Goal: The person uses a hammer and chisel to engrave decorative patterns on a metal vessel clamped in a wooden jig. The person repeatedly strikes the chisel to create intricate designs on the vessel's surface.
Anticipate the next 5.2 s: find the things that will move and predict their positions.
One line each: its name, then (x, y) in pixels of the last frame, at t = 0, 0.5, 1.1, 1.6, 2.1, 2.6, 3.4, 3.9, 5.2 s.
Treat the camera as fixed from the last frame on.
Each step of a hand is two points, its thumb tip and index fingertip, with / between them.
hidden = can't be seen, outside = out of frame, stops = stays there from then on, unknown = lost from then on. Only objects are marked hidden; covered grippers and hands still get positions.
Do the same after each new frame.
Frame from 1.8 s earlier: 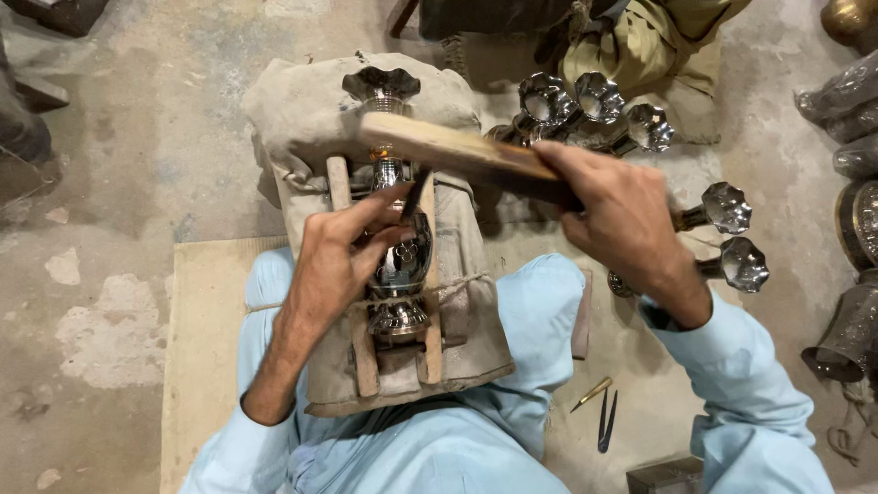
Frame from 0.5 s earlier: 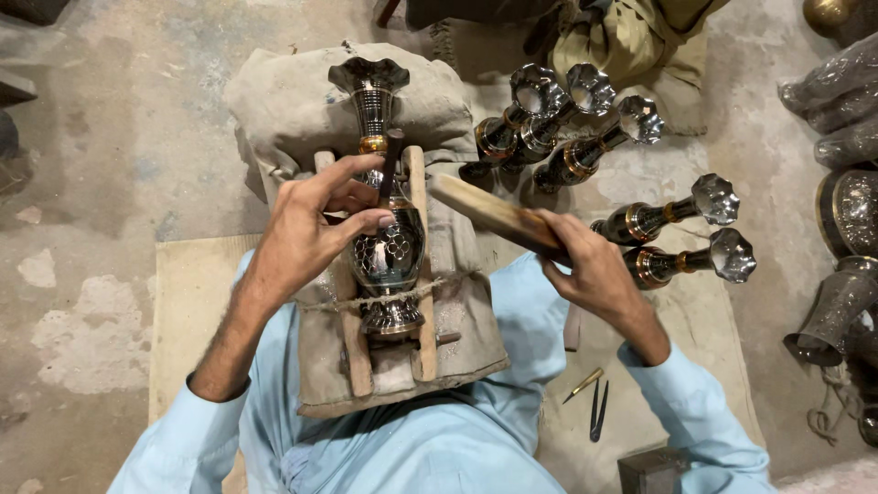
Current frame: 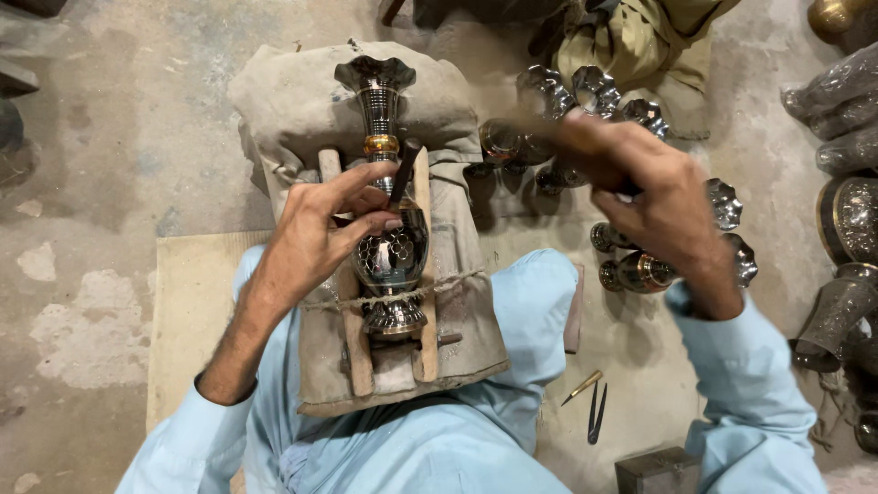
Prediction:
wooden striking stick: (562, 140) (507, 130) (495, 52) (407, 48) (310, 100) (263, 153) (262, 101) (398, 57) (536, 225)
dark metal chisel: (402, 178) (399, 173) (380, 176) (354, 186) (325, 207) (314, 225) (323, 211) (355, 189) (439, 219)
left hand: (394, 218)/(397, 162) (395, 216)/(391, 164) (389, 216)/(369, 161) (384, 212)/(345, 170) (371, 214)/(321, 185) (361, 219)/(314, 205) (367, 212)/(323, 189) (385, 215)/(350, 173) (409, 249)/(439, 207)
right hand: (596, 186)/(574, 126) (577, 164)/(543, 99) (572, 127)/(539, 50) (516, 105)/(462, 5) (414, 71)/(331, 34) (343, 106)/(270, 64) (433, 114)/(356, 44) (513, 112)/(455, 29) (575, 257)/(574, 224)

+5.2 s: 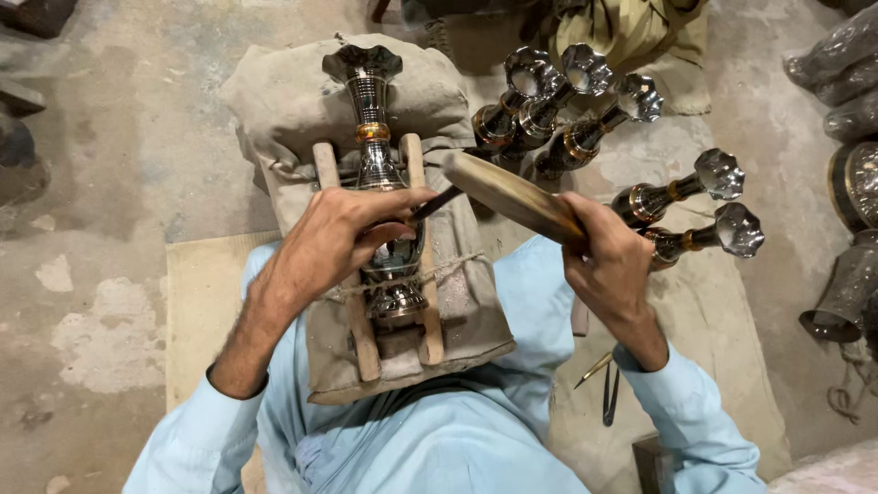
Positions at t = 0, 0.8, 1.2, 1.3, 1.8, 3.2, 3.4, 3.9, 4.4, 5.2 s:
wooden striking stick: (528, 206) (517, 239) (487, 194) (498, 179) (429, 67) (525, 181) (552, 213) (528, 249) (569, 228) (454, 101)
dark metal chisel: (429, 206) (374, 196) (356, 182) (357, 183) (359, 187) (446, 222) (447, 231) (449, 239) (437, 225) (335, 196)
left hand: (402, 238)/(428, 194) (381, 218)/(382, 165) (375, 216)/(346, 170) (374, 217)/(348, 171) (379, 222)/(350, 181) (414, 246)/(448, 214) (405, 250)/(448, 220) (398, 243)/(450, 220) (377, 241)/(433, 213) (371, 222)/(326, 185)
right hand: (570, 235)/(566, 201) (557, 266)/(541, 227) (548, 222)/(511, 169) (545, 194)/(507, 150) (520, 108)/(470, 48) (522, 256)/(547, 217) (515, 267)/(533, 250) (519, 275)/(539, 260) (534, 264)/(553, 244) (526, 148)/(503, 78)

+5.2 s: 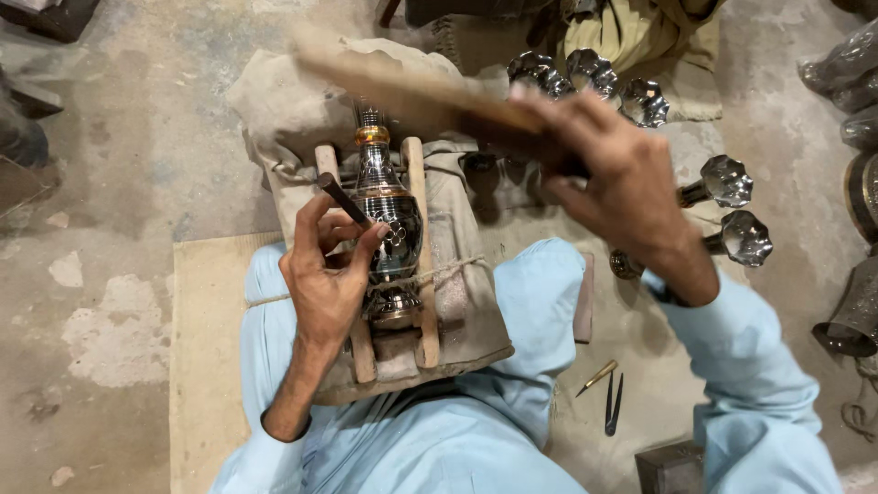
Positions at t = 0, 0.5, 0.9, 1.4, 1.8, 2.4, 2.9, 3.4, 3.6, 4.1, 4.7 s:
wooden striking stick: (466, 113) (435, 122) (473, 159) (489, 173) (531, 208) (544, 260) (497, 210) (426, 74) (394, 107) (308, 97) (407, 141)
dark metal chisel: (347, 203) (363, 202) (393, 200) (416, 203) (439, 224) (449, 246) (336, 201) (340, 208) (342, 212) (320, 210) (317, 227)
left hand: (382, 229)/(339, 192) (386, 233)/(353, 195) (392, 232)/(383, 186) (397, 242)/(407, 195) (408, 252)/(433, 209) (384, 255)/(448, 231) (368, 230)/(331, 194) (369, 234)/(332, 203) (368, 234)/(331, 204) (357, 232)/(314, 201) (351, 241)/(303, 218)
right hand: (537, 159)/(515, 91) (526, 144)/(479, 77) (538, 191)/(520, 126) (553, 200)/(533, 145) (558, 249)/(558, 198) (546, 271)/(557, 247) (533, 246)/(523, 198) (508, 125)/(457, 57) (487, 119)/(412, 47) (422, 89)/(355, 54) (382, 119)/(327, 84)

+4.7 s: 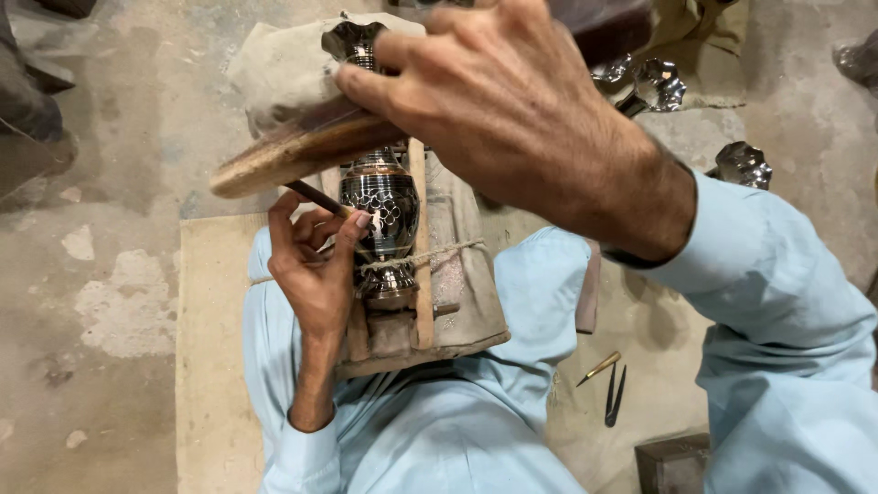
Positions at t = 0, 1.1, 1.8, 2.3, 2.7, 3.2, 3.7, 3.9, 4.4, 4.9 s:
wooden striking stick: (412, 110) (578, 212) (527, 225) (513, 189) (477, 137) (485, 132) (482, 155) (532, 171) (572, 168) (540, 231)
dark metal chisel: (322, 200) (448, 225) (439, 210) (388, 189) (358, 190) (361, 191) (392, 196) (413, 189) (430, 206) (446, 225)
left hand: (357, 216)/(309, 190) (406, 235)/(447, 212) (400, 231)/(431, 196) (391, 214)/(399, 167) (385, 214)/(354, 172) (382, 217)/(351, 173) (387, 223)/(382, 174) (395, 228)/(403, 181) (410, 236)/(425, 190) (403, 248)/(438, 215)
right hand: (387, 84)/(328, 43) (518, 275)/(536, 262) (522, 270)/(541, 261) (533, 245)/(554, 213) (528, 166)/(534, 144) (529, 137)/(510, 102) (521, 168)/(513, 137) (526, 198)/(530, 170) (542, 234)/(560, 209) (534, 258)/(549, 244)

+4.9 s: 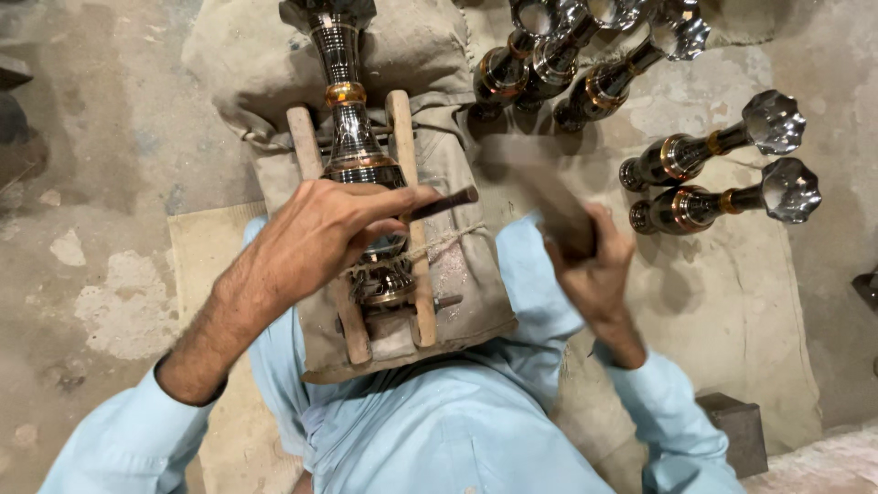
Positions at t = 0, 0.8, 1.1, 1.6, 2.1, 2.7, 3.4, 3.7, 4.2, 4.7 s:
wooden striking stick: (546, 199) (598, 290) (517, 266) (486, 225) (540, 208) (558, 181) (510, 144) (517, 147) (404, 70) (394, 30)
dark metal chisel: (439, 206) (447, 245) (447, 254) (437, 184) (450, 199) (444, 185) (368, 170) (338, 182) (335, 191) (345, 177)
left hand: (395, 235)/(429, 195) (395, 228)/(453, 220) (390, 231)/(453, 230) (405, 212)/(444, 166) (398, 209)/(446, 177) (404, 210)/(432, 167) (376, 194)/(357, 143) (368, 204)/(325, 166) (367, 207)/(319, 176) (370, 200)/(328, 166)
right hand: (541, 229)/(557, 213) (530, 263)/(543, 254) (528, 264)/(542, 262) (513, 259)/(516, 229) (531, 232)/(548, 218) (551, 205)/(568, 193) (560, 183)/(547, 127) (545, 148)/(509, 104) (507, 104)/(457, 33) (516, 98)/(466, 3)

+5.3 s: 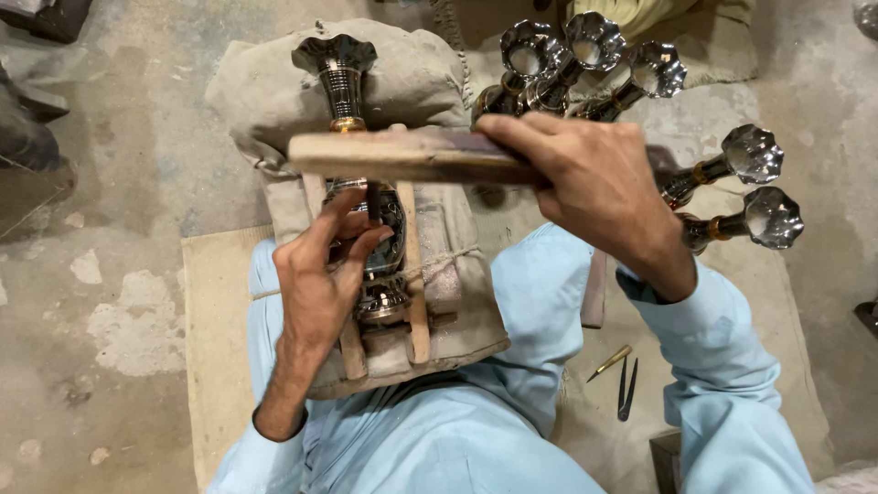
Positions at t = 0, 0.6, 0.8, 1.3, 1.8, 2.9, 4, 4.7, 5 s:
wooden striking stick: (460, 158) (519, 174) (510, 197) (523, 252) (535, 273) (528, 217) (492, 168) (519, 191) (549, 171)
dark metal chisel: (375, 204) (416, 203) (432, 213) (443, 246) (446, 262) (310, 186) (277, 197) (409, 194) (414, 196)
left hand: (374, 232)/(358, 188) (395, 241)/(405, 192) (403, 246)/(425, 199) (379, 254)/(438, 231) (399, 256)/(449, 241) (322, 212)/(302, 157) (313, 225)/(284, 174) (391, 222)/(412, 170) (394, 226)/(421, 176)
right hand: (518, 158)/(488, 110) (530, 204)/(535, 166) (537, 227)/(543, 192) (526, 260)/(540, 246) (524, 276)/(535, 271) (496, 267)/(503, 238) (480, 249)/(461, 196) (571, 231)/(556, 175) (610, 187)/(623, 133)

